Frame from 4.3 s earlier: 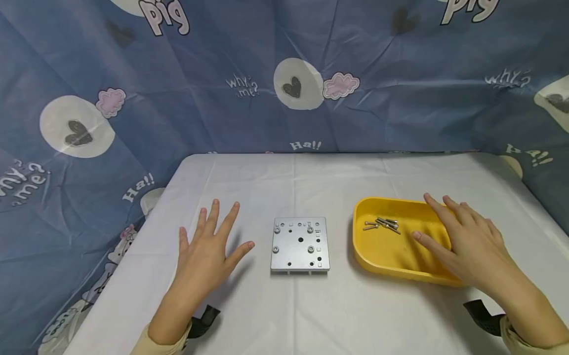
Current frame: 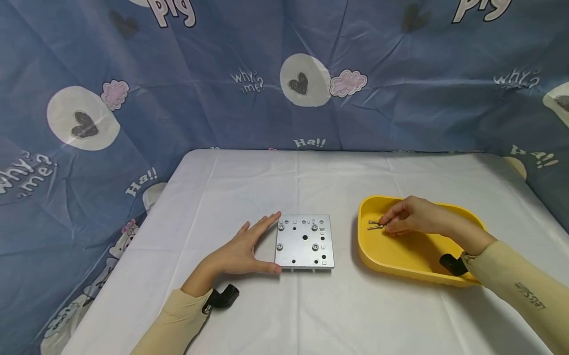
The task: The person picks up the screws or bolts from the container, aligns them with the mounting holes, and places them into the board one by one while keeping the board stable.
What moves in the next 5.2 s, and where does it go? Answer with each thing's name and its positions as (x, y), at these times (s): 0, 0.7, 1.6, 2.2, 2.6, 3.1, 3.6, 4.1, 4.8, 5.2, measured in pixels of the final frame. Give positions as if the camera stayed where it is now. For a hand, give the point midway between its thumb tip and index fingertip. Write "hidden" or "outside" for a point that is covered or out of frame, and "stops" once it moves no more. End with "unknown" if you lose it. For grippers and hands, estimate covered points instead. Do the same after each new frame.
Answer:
thin silver screw: (375, 229) (375, 229) (375, 233) (375, 233) (376, 234) (377, 231) (377, 223) (376, 212) (364, 204) (359, 204)
right hand: (377, 229) (377, 232) (377, 237) (377, 238) (378, 238) (378, 235) (378, 226) (380, 216) (369, 209) (361, 207)

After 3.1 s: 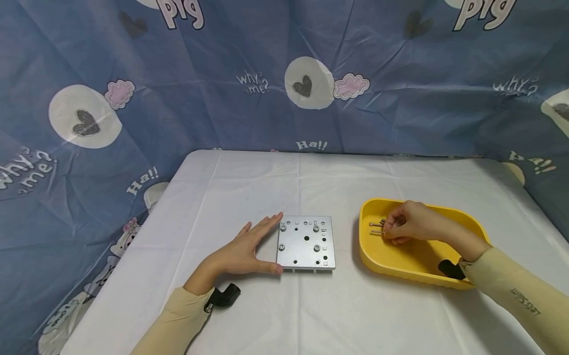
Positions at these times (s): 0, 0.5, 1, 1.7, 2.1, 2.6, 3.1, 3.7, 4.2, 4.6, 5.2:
thin silver screw: (378, 232) (378, 224) (378, 213) (366, 205) (361, 206) (354, 202) (346, 204) (338, 208) (330, 216) (329, 219) (326, 218)
right hand: (379, 237) (379, 228) (381, 218) (371, 211) (362, 208) (356, 204) (347, 203) (337, 206) (330, 210) (328, 213) (326, 214)

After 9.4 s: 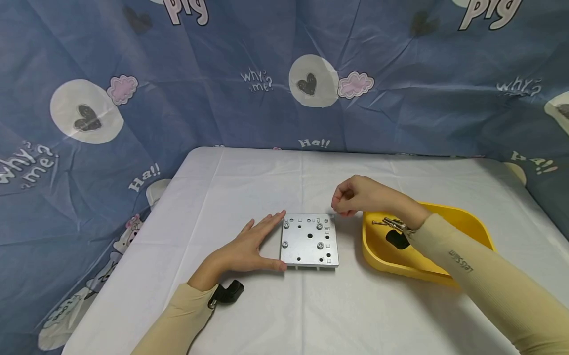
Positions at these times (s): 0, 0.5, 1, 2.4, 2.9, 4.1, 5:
right hand: (332, 210) (339, 206) (347, 206) (370, 210) (378, 212) (372, 225) (372, 236)

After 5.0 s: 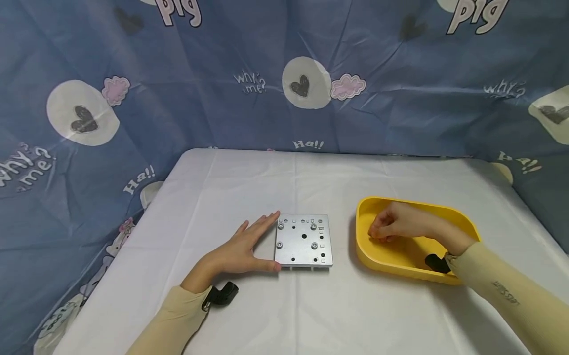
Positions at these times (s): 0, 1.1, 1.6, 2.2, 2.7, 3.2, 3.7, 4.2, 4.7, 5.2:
right hand: (366, 236) (385, 240) (393, 243) stops

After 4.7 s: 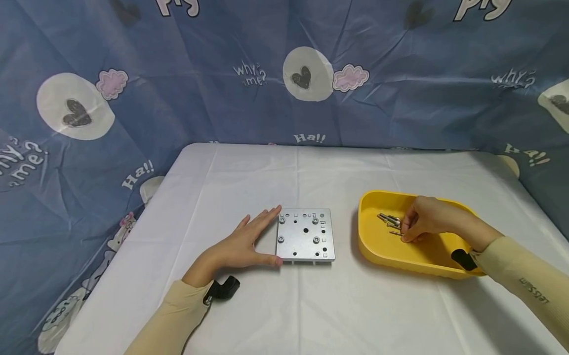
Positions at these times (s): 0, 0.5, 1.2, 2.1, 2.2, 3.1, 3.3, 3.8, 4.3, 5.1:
thin silver screw: (396, 234) (396, 233) (396, 231) (393, 223) (393, 221) (384, 205) (381, 204) (373, 202) (366, 198) (353, 198)
right hand: (398, 238) (398, 238) (398, 237) (393, 225) (392, 223) (385, 204) (382, 202) (373, 198) (365, 196) (349, 193)

